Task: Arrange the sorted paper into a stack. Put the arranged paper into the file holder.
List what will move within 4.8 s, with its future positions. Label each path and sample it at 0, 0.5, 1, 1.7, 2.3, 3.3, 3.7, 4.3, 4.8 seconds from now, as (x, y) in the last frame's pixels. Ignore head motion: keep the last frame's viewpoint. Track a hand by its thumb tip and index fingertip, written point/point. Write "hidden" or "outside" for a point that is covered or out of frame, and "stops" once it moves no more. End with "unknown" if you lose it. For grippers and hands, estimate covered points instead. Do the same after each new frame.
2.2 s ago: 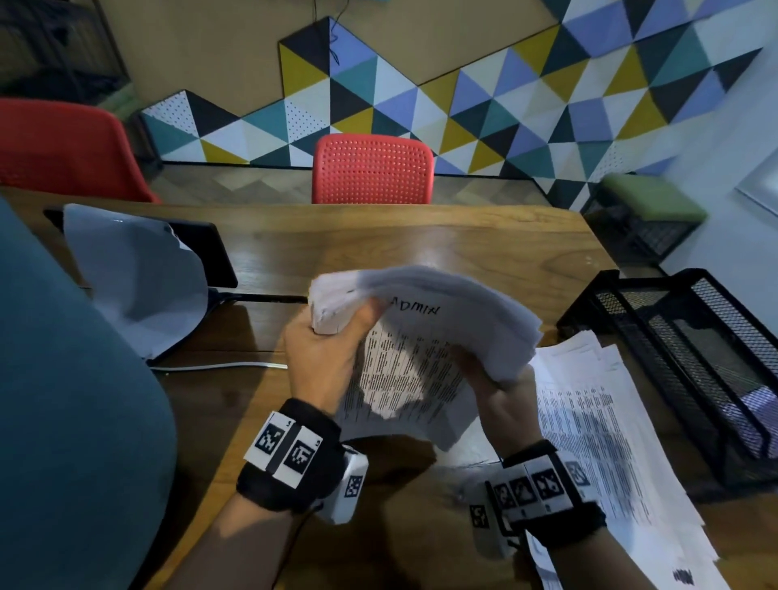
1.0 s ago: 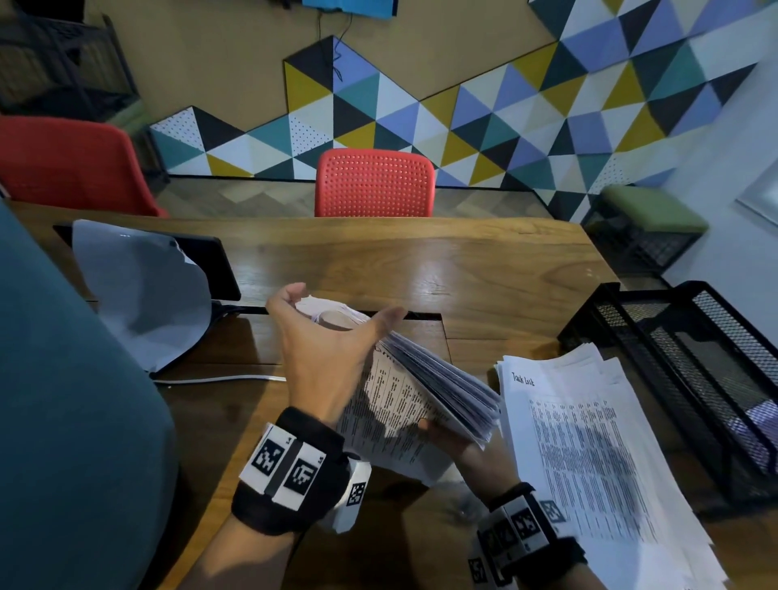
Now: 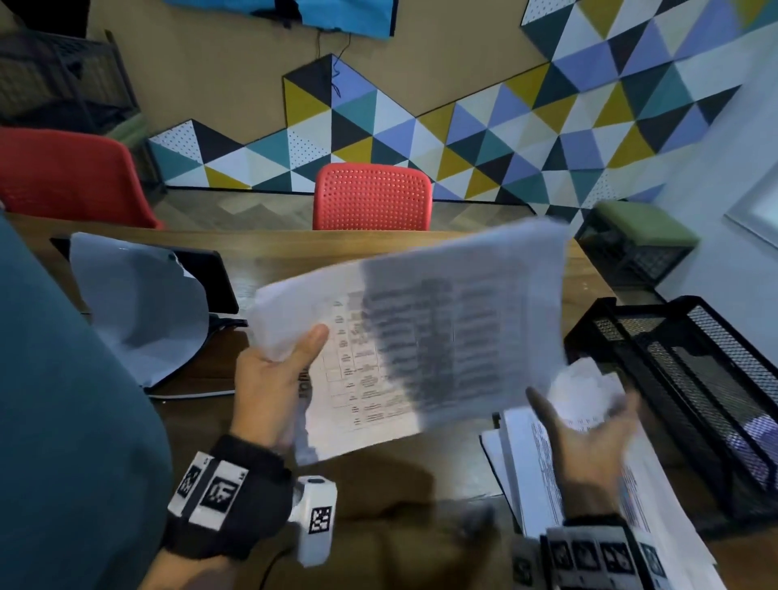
paper stack labeled ADMIN: (419, 341) (440, 350) (404, 397) (414, 393) (440, 400) (698, 360) (748, 409) (718, 396) (718, 396)
paper stack labeled Task List: (626, 487) (626, 487) (626, 487) (626, 487) (626, 487) (626, 487) (626, 487) (626, 487) outside
left hand: (324, 334)/(326, 324) (365, 376)/(369, 361) (369, 393)/(358, 374) (375, 400)/(367, 381) (388, 362)/(384, 369) (704, 380)/(678, 410) (697, 405)/(683, 401) (528, 465)/(486, 462) (549, 510)/(517, 509)
right hand: (524, 393)/(609, 382) (479, 373)/(478, 384) (447, 402)/(448, 385) (474, 359)/(477, 311) (497, 378)/(511, 396) outside outside outside (681, 578)/(674, 568)

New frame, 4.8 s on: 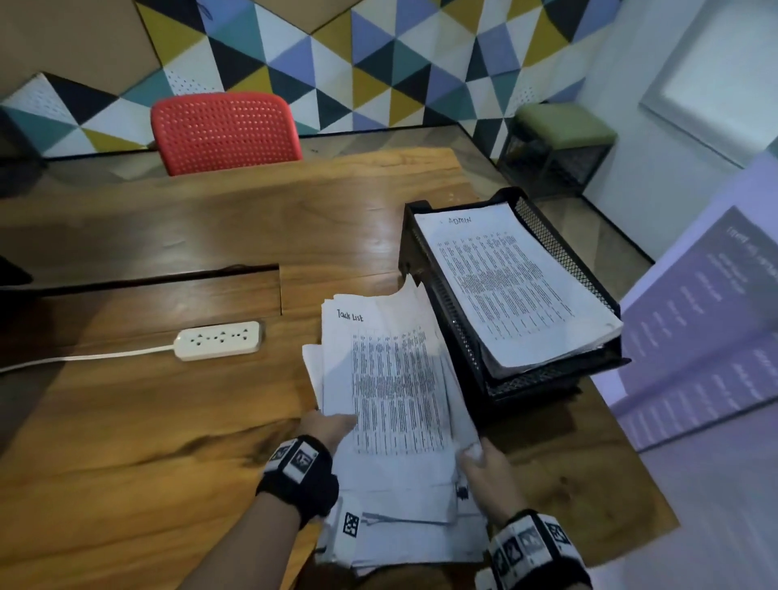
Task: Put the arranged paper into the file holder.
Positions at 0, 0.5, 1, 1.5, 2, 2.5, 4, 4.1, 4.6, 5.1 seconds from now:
paper stack labeled Task List: (395, 408) (330, 429) (227, 410) (111, 275) (105, 346) (131, 297) (164, 333) (165, 339) (109, 367) (129, 362)
left hand: (355, 420)/(336, 424) (277, 459)/(281, 433) (179, 420)/(176, 395) (25, 328)/(8, 288) (37, 332)/(30, 299) (10, 321)/(39, 298) (79, 313)/(73, 300) (76, 321)/(74, 305) (4, 325)/(23, 339) (26, 306)/(27, 325)
right hand: (458, 456)/(456, 448) (386, 419)/(411, 425) (261, 403)/(276, 413) (152, 347)/(177, 302) (147, 355)/(156, 331) (187, 359)/(239, 341) (242, 342)/(261, 295) (247, 328)/(252, 321) (209, 359)/(222, 352) (239, 355)/(234, 353)

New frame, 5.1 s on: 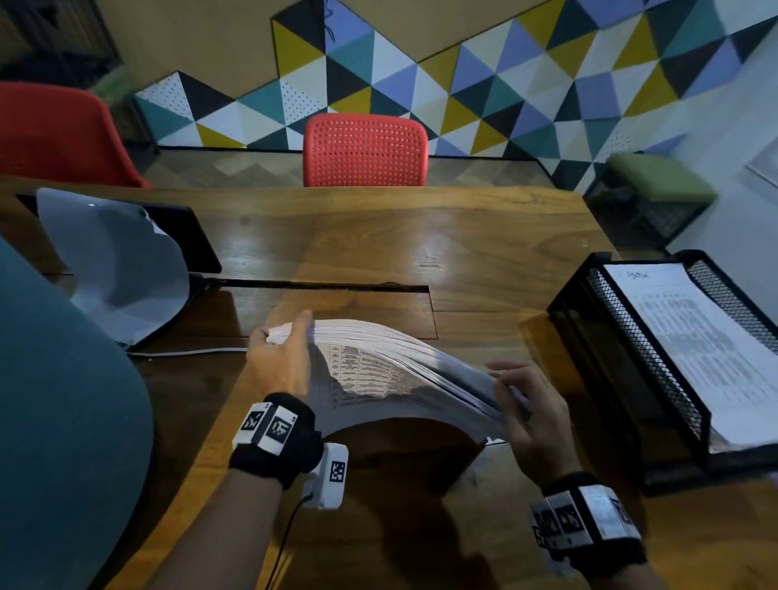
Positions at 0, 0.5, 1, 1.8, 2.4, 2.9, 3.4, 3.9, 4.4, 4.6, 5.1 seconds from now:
paper stack labeled Task List: (389, 377) (409, 367) (403, 370) (395, 364) (392, 362) (407, 363) (410, 363) (433, 323) (393, 357) stops
left hand: (303, 309)/(286, 324) (340, 349)/(329, 334) (306, 337)/(305, 311) (294, 306)/(299, 318) (318, 331)/(304, 320) (343, 344)/(338, 328) (406, 281)/(387, 244) (373, 352)/(358, 344) (359, 347)/(347, 329) (360, 348)/(348, 330) (353, 341)/(347, 330)
right hand: (498, 389)/(493, 386) (484, 420)/(514, 341) (500, 373)/(500, 363) (491, 378)/(493, 371) (475, 382)/(488, 355) (473, 380)/(485, 367) (461, 350)/(458, 362) (423, 367)/(428, 358) (454, 310)/(462, 272) (460, 306)/(469, 265) (443, 323)/(450, 265)

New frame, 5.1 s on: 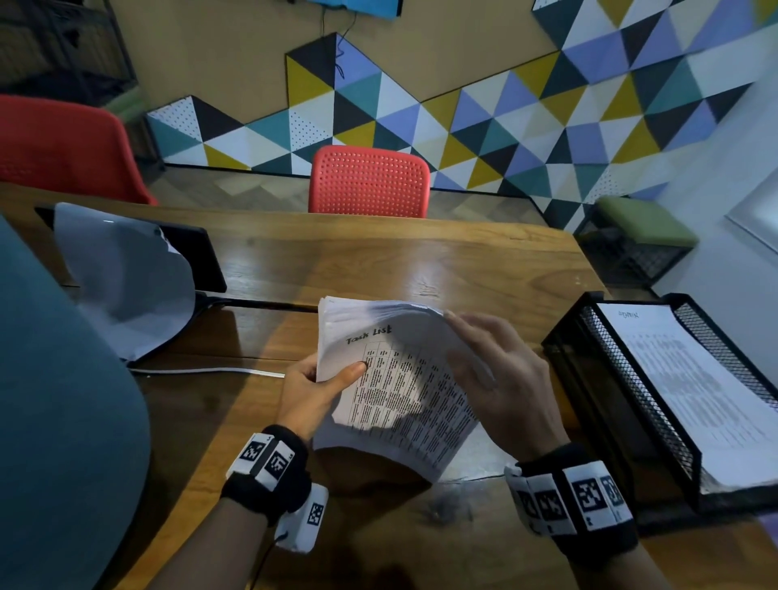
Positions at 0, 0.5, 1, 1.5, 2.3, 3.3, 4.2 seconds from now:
paper stack labeled Task List: (399, 389) (405, 390) (400, 399) (488, 449) outside (728, 540) (617, 442)
left hand: (359, 368)/(355, 358) (364, 382)/(350, 363) (378, 417)/(363, 406) (442, 427)/(438, 432) (636, 472)/(622, 456) (640, 491)/(613, 476) (576, 486)/(566, 489)
right hand: (452, 355)/(461, 301) (440, 399)/(441, 399) (440, 437)/(440, 441) (574, 511)/(558, 491) outside outside (685, 520)/(682, 527)

